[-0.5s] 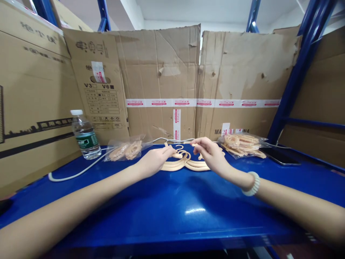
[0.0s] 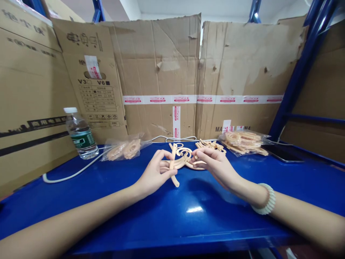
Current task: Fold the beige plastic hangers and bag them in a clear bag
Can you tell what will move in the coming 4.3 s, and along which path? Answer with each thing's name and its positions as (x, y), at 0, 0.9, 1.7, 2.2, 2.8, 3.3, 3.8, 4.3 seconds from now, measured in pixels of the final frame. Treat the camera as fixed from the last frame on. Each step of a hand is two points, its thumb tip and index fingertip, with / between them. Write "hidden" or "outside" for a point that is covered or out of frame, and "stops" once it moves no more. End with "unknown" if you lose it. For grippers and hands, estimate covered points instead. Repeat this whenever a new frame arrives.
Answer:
beige plastic hanger arm: (172, 165) (169, 168) (171, 174) (171, 166) (166, 163) (164, 162) stops
beige plastic hanger hook: (193, 155) (192, 155) (194, 157) (191, 160) (172, 160) (178, 161) (175, 157) (171, 163)
beige plastic hanger arm: hidden hidden (201, 151) (201, 151) (201, 146) (202, 143) (183, 147) (198, 149)
left hand: (179, 169)/(174, 160) (179, 171)/(170, 173) (184, 176)/(179, 183) (182, 170)/(174, 163) (186, 175)/(176, 169) (183, 172)/(180, 167) (183, 176)/(176, 169) (185, 180)/(179, 174)
right hand: (196, 152)/(192, 155) (188, 168)/(187, 169) (187, 172)/(192, 169) (185, 175)/(190, 172) (198, 154)/(195, 155) (201, 145)/(199, 146) (200, 150)/(199, 149) (191, 167)/(190, 156)

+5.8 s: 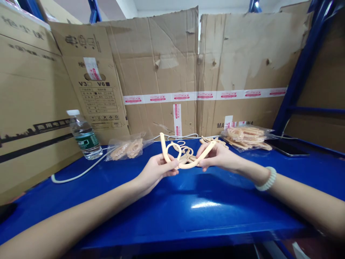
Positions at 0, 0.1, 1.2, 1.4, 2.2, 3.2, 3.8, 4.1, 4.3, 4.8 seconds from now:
beige plastic hanger arm: (165, 153) (163, 152) (172, 168) (174, 169) (177, 170) stops
beige plastic hanger hook: (174, 150) (173, 147) (185, 152) stops
beige plastic hanger arm: (201, 157) (198, 158) (203, 167) (205, 167) stops
left hand: (183, 162)/(176, 162) (178, 158)/(171, 158) (167, 167)/(166, 167) (168, 166)/(167, 167) (173, 170)/(178, 159) stops
right hand: (198, 166)/(197, 159) (203, 161)/(202, 155) (220, 167)/(219, 166) (221, 165)/(221, 164) (220, 164)/(216, 158) (219, 158)/(214, 157) (220, 170)/(209, 153) (218, 168)/(209, 155) (218, 167)/(209, 157) (218, 167)/(211, 159)

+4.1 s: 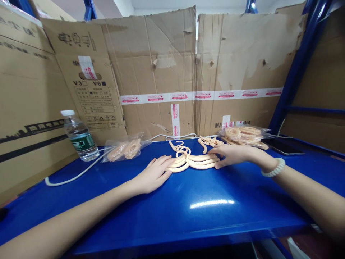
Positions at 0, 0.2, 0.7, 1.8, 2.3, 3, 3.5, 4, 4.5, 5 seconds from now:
beige plastic hanger arm: (172, 147) (172, 147) (172, 147) (172, 147) (172, 147) (172, 147) (174, 148) (173, 150) (171, 150) (171, 160)
beige plastic hanger hook: (179, 143) (179, 143) (179, 143) (179, 143) (179, 143) (179, 143) (178, 139) (177, 137) (193, 125) (200, 145)
left hand: (172, 171)/(177, 160) (172, 172)/(177, 160) (172, 171)/(177, 161) (172, 172)/(176, 161) (171, 170)/(177, 162) (168, 162)/(173, 157) (177, 152)/(181, 151) (174, 153)/(179, 152) (168, 149)/(170, 151) (179, 158)/(177, 159)
right hand: (216, 168)/(208, 156) (217, 168)/(207, 157) (217, 168)/(209, 160) (218, 168)/(209, 160) (218, 169)/(212, 162) (212, 154)/(208, 153) (181, 144)/(178, 145) (181, 137)/(179, 138) (190, 128)/(194, 131) (200, 146)/(197, 146)

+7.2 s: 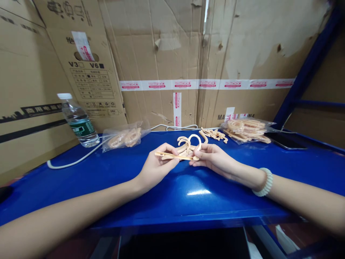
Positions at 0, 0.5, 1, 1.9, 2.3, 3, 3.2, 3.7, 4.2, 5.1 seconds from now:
beige plastic hanger arm: (174, 156) (175, 158) (173, 154) (166, 151) (171, 150) (172, 150) (171, 150) (171, 151) (170, 150) (168, 151)
beige plastic hanger hook: (195, 142) (198, 143) (195, 145) (191, 144) (178, 148) (178, 147) (178, 147) (178, 148) (176, 148) (175, 154)
beige plastic hanger arm: (204, 137) (204, 137) (204, 137) (204, 137) (204, 133) (204, 130) (204, 129) (186, 139) (193, 136) (195, 145)
left hand: (182, 158)/(178, 157) (184, 161)/(180, 159) (180, 156)/(174, 150) (187, 159)/(180, 156) (188, 165)/(179, 154) (187, 165)/(180, 153) (187, 164)/(179, 153) (188, 167)/(177, 153) (187, 168)/(176, 157) (187, 169)/(181, 162)
right hand: (192, 153)/(195, 154) (193, 153)/(196, 153) (190, 156)/(195, 157) (191, 149)/(195, 155) (198, 143)/(196, 145) unknown

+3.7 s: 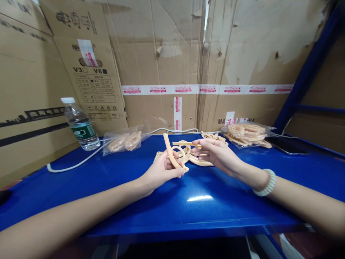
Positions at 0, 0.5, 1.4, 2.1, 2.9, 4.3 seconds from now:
beige plastic hanger arm: (172, 155) (170, 155) (167, 156) (166, 159) (157, 146) (171, 168)
beige plastic hanger hook: (178, 153) (176, 153) (175, 159) (174, 161) (174, 139) (184, 146)
beige plastic hanger arm: (187, 144) (193, 142) (195, 151) (197, 157) (206, 149) (204, 169)
left hand: (189, 172)/(178, 158) (187, 174)/(177, 162) (188, 174)/(182, 167) (187, 176)/(181, 167) (177, 155)/(170, 153) (162, 166)/(159, 166)
right hand: (199, 142)/(194, 144) (189, 160)/(189, 154) (188, 171)/(187, 166) (186, 177)/(185, 170) (206, 157)/(204, 151) (217, 172)/(218, 167)

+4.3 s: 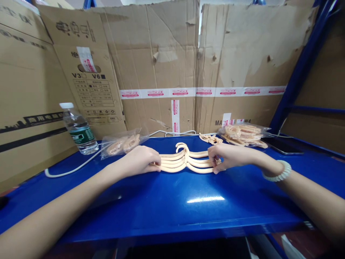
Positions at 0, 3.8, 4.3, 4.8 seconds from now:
beige plastic hanger arm: (170, 170) (171, 155) stops
beige plastic hanger hook: (182, 148) (181, 140) stops
beige plastic hanger arm: (202, 170) (200, 154) stops

